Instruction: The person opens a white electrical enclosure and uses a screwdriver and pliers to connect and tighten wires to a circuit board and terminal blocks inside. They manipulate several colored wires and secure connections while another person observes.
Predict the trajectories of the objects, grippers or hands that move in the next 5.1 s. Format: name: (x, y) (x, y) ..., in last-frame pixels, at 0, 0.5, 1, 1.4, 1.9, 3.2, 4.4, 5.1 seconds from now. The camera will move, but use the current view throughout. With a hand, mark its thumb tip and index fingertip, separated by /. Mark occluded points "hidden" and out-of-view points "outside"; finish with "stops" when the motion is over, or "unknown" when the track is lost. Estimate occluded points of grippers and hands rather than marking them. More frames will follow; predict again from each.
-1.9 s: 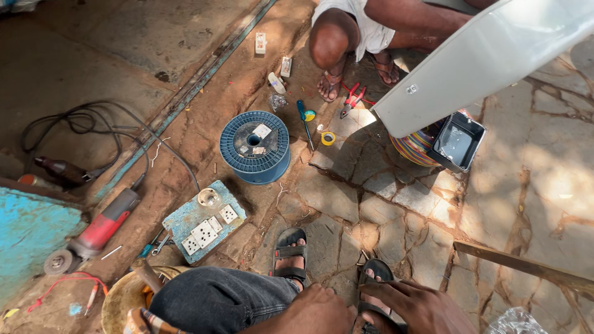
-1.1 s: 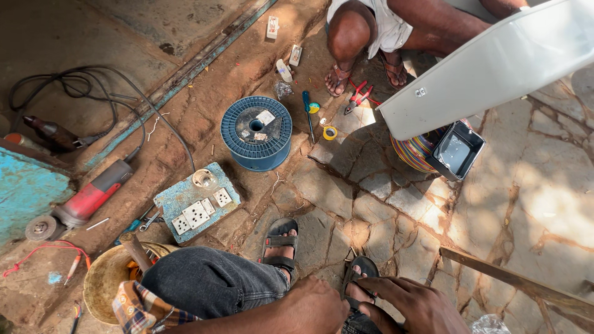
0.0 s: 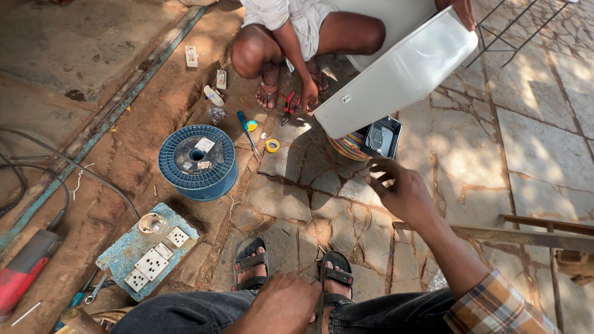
white electrical enclosure with hinged lid: (399, 74) (399, 74) (401, 85) (414, 64) (514, 9) (397, 95) (386, 129) (348, 162)
left hand: (309, 319)/(308, 294) (309, 306)/(309, 284) (307, 293)/(303, 271) (292, 205)/(289, 183) (353, 145)/(336, 95) (328, 184)/(335, 174) (309, 176)/(307, 175) (293, 185)/(287, 183)
right hand: (367, 178)/(371, 161) (426, 137)/(433, 127) (437, 125)/(463, 120) (402, 98)/(447, 74) (484, 82)/(574, 23) (467, 131)/(477, 104) (467, 149)/(475, 127) (426, 192)/(431, 179)

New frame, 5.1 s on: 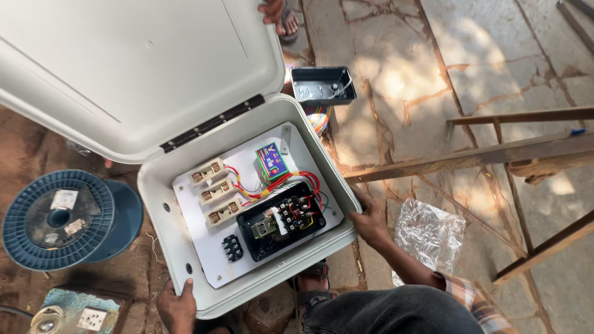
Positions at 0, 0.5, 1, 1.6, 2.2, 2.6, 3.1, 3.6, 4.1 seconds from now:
white electrical enclosure with hinged lid: (249, 197) (246, 196) (248, 200) (235, 182) stops
thin green wire: (321, 198) (321, 198) (321, 198) (244, 141) (201, 130) (207, 138) (232, 135) (237, 132) (243, 126)
pair of thin white wires: hidden hidden (285, 190) (285, 190) (264, 190) (250, 190) (263, 190) (263, 192) (251, 192)
left hand: (190, 278)/(183, 276) (185, 266)/(162, 266) (263, 183)/(255, 189) (238, 172)/(240, 175) (230, 168)/(237, 166) (236, 188)/(238, 185) (244, 181)/(244, 185) (241, 184)/(240, 187) (233, 179)/(238, 184)
right hand: (351, 210)/(350, 184) (343, 205)/(343, 186) (354, 217)/(359, 208) (284, 184)/(282, 175) (249, 183)/(252, 179) (245, 182)/(249, 182) (274, 173)/(278, 172) (278, 172)/(282, 170) (274, 175)/(276, 172)

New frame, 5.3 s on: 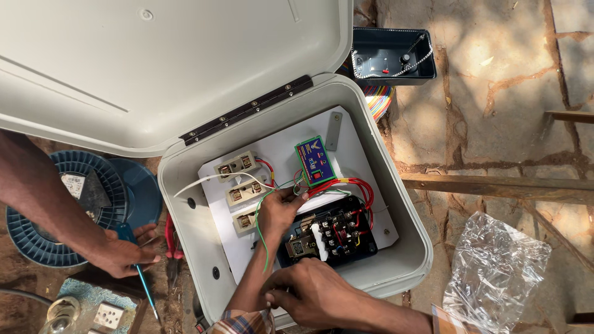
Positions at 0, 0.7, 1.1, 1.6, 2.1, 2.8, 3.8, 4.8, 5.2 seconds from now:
thin green wire: (259, 223) (267, 209) (265, 209) (266, 205) (268, 207) (268, 206) (268, 208) stops
pair of thin white wires: (227, 175) (250, 165) (256, 162) (255, 164) (250, 165) (246, 161) (249, 161) (248, 170) (250, 170)
left hand: (303, 195)/(298, 196) (293, 180)/(296, 181) (305, 193)/(301, 189) (310, 194)/(303, 191) (311, 194)/(304, 190) (307, 192)/(305, 189) (301, 188)/(301, 186) (294, 179)/(299, 188) (297, 183)/(301, 184)
right hand: (272, 297)/(269, 294) (378, 192)/(368, 185) (438, 194)/(439, 186) (406, 262)/(393, 227) (382, 226)/(380, 223) (382, 228)/(383, 227) (392, 247)/(392, 211) (363, 229)/(362, 214) (370, 233)/(366, 218)

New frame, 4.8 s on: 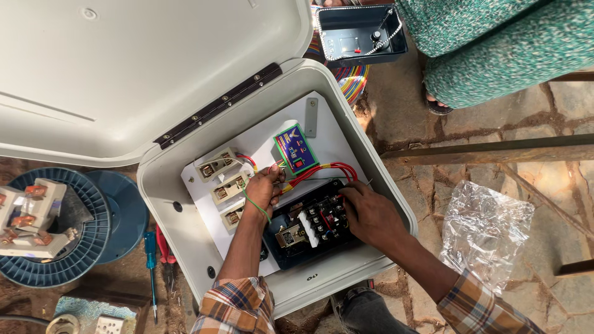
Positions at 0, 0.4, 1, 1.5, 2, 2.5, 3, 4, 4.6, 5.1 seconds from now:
thin green wire: (254, 204) (254, 201) (252, 204) (256, 202) (244, 189) (223, 188) (223, 188) (195, 205) (214, 188) (213, 189)
pair of thin white wires: (227, 162) (229, 162) (231, 157) (238, 158) (245, 164) (229, 174) (229, 174) (222, 188) (280, 177) (351, 171)
left hand: (275, 166)/(281, 174) (279, 169)/(284, 170) (277, 173)/(280, 172) (277, 165)/(280, 169) (267, 178)/(267, 182) (226, 212)/(228, 222) (182, 237)/(179, 231) (277, 174)/(276, 174) (273, 171)/(272, 170) (280, 180)/(270, 166)
right hand: (346, 205)/(344, 190) (353, 207)/(348, 194) (335, 200)/(329, 187) (337, 202)/(326, 189) (337, 201)/(327, 191) (333, 194)/(323, 184) (291, 176)/(288, 171) (291, 183)/(284, 170) (301, 198)/(302, 186) (375, 191)/(391, 190)

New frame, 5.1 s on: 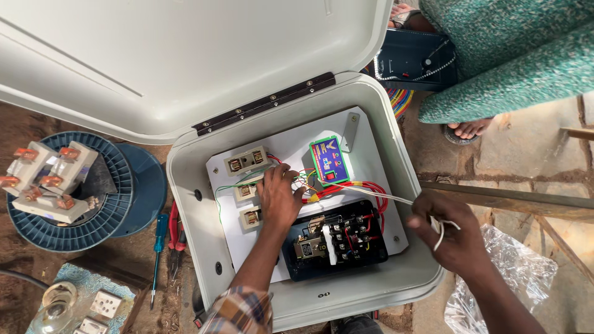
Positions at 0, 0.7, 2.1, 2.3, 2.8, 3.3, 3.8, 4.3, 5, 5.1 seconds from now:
pair of thin white wires: (385, 196) (372, 210) (328, 195) (327, 192) (323, 192) (352, 204) (255, 186) stops
left hand: (303, 189)/(296, 173) (377, 209)/(375, 203) (348, 204)/(343, 200) (347, 203)/(342, 200) (346, 204)/(341, 201) (374, 201)/(378, 198) (367, 250)/(364, 244) (185, 266)/(169, 274) (190, 271)/(176, 271) (192, 269)/(177, 270)
right hand: (406, 221)/(422, 222) (411, 221)/(408, 210) (391, 207)/(394, 213) (393, 211)/(389, 206) (388, 216)/(389, 218) (391, 228)/(404, 205) (375, 251)/(372, 240) (330, 272)/(326, 262) (318, 283)/(312, 272) (315, 285)/(311, 279)

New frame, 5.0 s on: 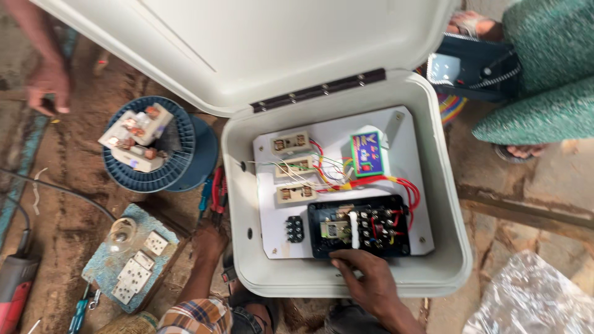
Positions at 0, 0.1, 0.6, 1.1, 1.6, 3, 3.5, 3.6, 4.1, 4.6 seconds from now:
red-handled pliers: (218, 195) (215, 191) (200, 226) (339, 267) outside (473, 319) stops
thin green wire: (265, 164) (265, 164) (265, 164) (265, 164) (278, 140) (349, 217) (284, 217) (272, 210) (239, 196) (272, 169)
pair of thin white wires: (288, 170) (288, 170) (288, 170) (275, 174) (282, 151) (353, 210) (307, 212) (295, 209) (286, 197) (389, 196)
left hand: (220, 229)/(209, 226) (222, 227)/(209, 226) (184, 234)/(160, 248) (266, 188)/(269, 204) (296, 134)/(297, 140) (365, 228)/(389, 245) (273, 206)/(298, 218) (260, 202)/(286, 211) (207, 179)/(231, 185) (393, 208)/(394, 191)
right hand: (336, 262)/(333, 251) (333, 262)/(331, 256) (318, 270)/(318, 255) (338, 308)/(334, 294) outside (496, 296)/(519, 295) (357, 194)/(360, 182) (362, 191)/(362, 172) (375, 190)/(371, 177) (449, 230)/(440, 208)

